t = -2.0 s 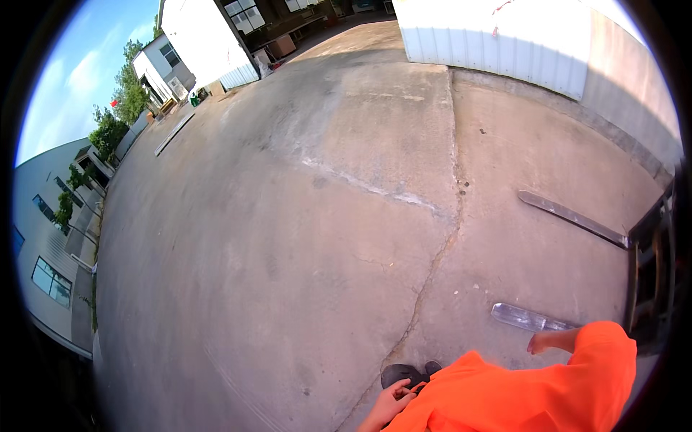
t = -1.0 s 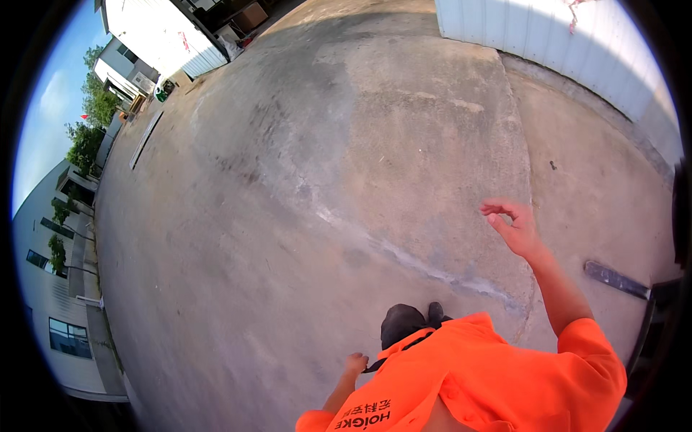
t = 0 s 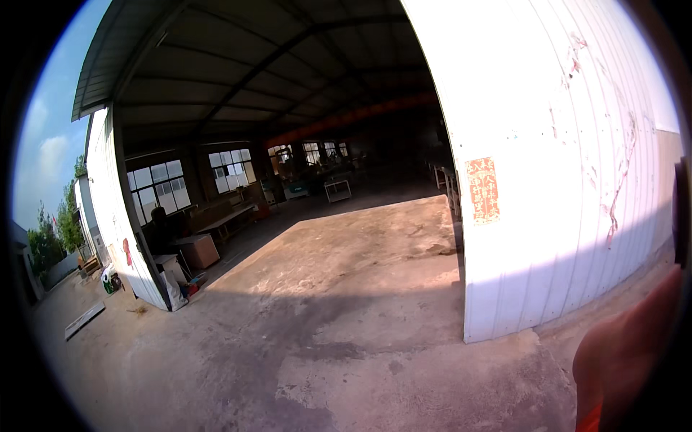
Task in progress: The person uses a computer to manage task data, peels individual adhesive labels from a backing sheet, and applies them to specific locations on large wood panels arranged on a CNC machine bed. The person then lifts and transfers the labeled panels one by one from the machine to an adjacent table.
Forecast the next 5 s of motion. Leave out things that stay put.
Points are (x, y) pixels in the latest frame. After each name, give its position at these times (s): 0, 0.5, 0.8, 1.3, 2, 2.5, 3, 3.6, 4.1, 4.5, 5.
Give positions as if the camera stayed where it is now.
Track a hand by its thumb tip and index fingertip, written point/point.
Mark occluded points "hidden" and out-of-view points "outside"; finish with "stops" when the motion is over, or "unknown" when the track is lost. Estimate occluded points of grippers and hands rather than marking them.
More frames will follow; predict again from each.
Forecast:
left hand: outside (289, 400)/(288, 404) (287, 332)/(286, 331) (276, 314)/(276, 318) (285, 263)/(286, 264) (279, 253)/(280, 255) (286, 223)/(286, 226) (279, 179)/(280, 180) (278, 167)/(280, 168) (282, 173)/(281, 173) (292, 188)/(291, 188)
right hand: (534, 414)/(552, 351) (293, 180)/(292, 161) (304, 191)/(304, 182) (301, 254)/(302, 256) (342, 266)/(342, 267) (319, 232)/(320, 234) (323, 233)/(323, 232) (315, 213)/(315, 213) (315, 208)/(315, 208) (304, 198)/(304, 198) (311, 204)/(311, 204)

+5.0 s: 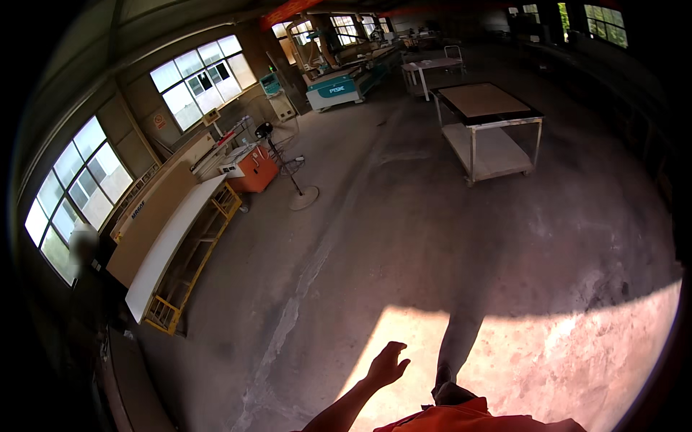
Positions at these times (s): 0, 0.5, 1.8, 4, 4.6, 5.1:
left hand: (409, 359)/(404, 347) (360, 342)/(355, 348) (350, 150)/(349, 155) (297, 121)/(296, 124) (296, 125)/(296, 126) (286, 115)/(286, 116)
right hand: (507, 416)/(506, 418) (471, 249)/(471, 248) (422, 170)/(423, 171) (334, 123)/(335, 124) (309, 106)/(309, 107) (319, 111)/(319, 112)

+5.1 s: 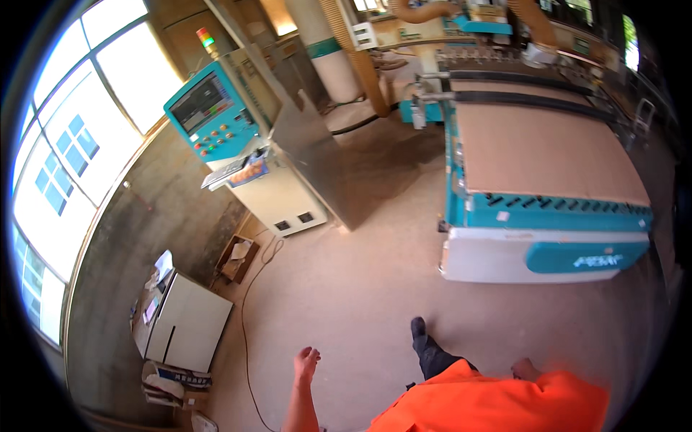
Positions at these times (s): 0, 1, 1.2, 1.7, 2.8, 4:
left hand: (312, 358)/(313, 357) (215, 152)/(211, 156) (208, 157)/(209, 160) (315, 217)/(317, 220) (499, 326)/(506, 334) (660, 271)/(665, 272)
right hand: (507, 366)/(507, 370) (391, 309)/(393, 310) (375, 288)/(378, 288) (348, 251)/(355, 254) (537, 324)/(538, 321) (655, 278)/(655, 277)

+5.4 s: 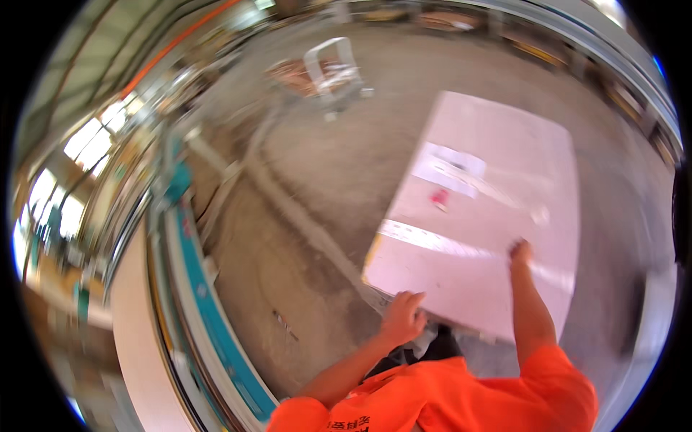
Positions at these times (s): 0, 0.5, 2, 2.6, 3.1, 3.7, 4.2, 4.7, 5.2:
long white label backing strip: (484, 189) (465, 192) outside hidden hidden hidden hidden hidden hidden
left hand: (420, 311)/(422, 295) (380, 347)/(372, 337) outside unknown
right hand: (523, 238)/(521, 242) (528, 199)/(523, 197) outside unknown

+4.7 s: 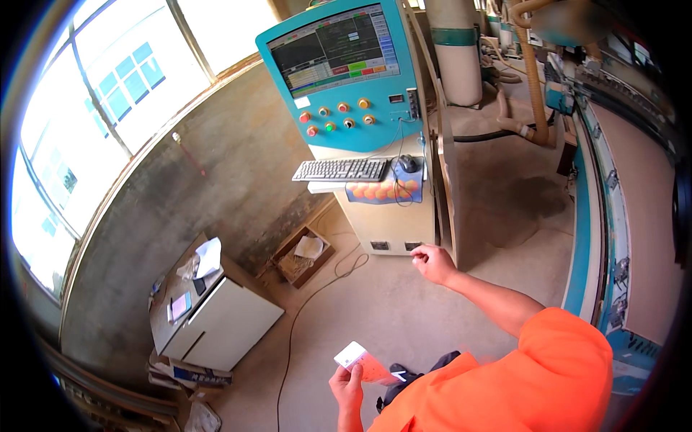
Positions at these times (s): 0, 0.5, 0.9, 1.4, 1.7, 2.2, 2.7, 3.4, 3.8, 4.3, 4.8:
long white label backing strip: (365, 366) (310, 291) (311, 249) (325, 247) (329, 251) (328, 250) (331, 249) (333, 254) (337, 251) (343, 247) (380, 228)
left hand: (358, 363)/(358, 358) (303, 289)/(305, 287) (307, 251)/(310, 251) (318, 248)/(321, 247) (321, 252)/(324, 251) (324, 250)/(328, 252) (324, 250)/(329, 252) (331, 257)/(334, 256) (332, 252)/(335, 252) (340, 243)/(343, 246) (377, 229)/(381, 232)
right hand: (416, 260)/(414, 256) (409, 172)/(411, 159) (407, 170)/(406, 158) (402, 170)/(402, 159) (402, 169)/(402, 159) (403, 170)/(402, 159) (402, 170)/(402, 159) (402, 172)/(400, 161) (404, 173)/(402, 163) (394, 171)/(393, 161) (401, 177)/(402, 161)

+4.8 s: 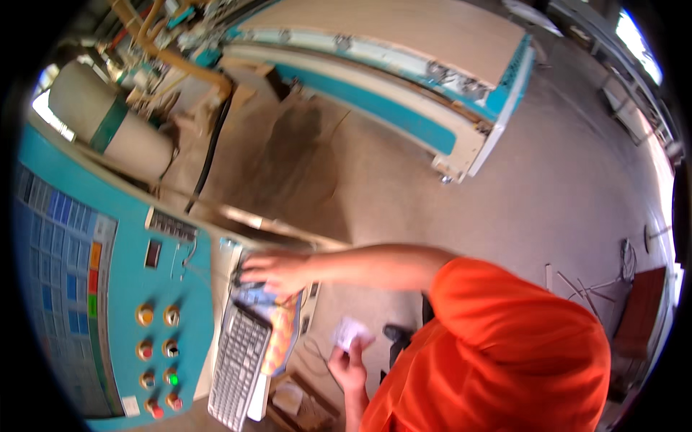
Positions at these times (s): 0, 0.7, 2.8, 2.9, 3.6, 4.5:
long white label backing strip: (353, 336) (363, 106) (233, 47) (232, 47) (234, 49) (238, 30)
black wired computer mouse: (244, 274) (261, 170) hidden hidden hidden hidden
small white adhesive label: hidden hidden (235, 18) (238, 18) (258, 13) (253, 13)
left hand: (356, 341)/(357, 335) (372, 121)/(357, 103) (232, 49)/(233, 48) (231, 48)/(232, 48) (230, 49)/(231, 50) (237, 31)/(239, 31)
right hand: (272, 289)/(248, 279) (374, 102)/(366, 96) (246, 29)/(246, 30) (249, 28)/(249, 29) (266, 18)/(267, 18) (246, 27)/(247, 25)

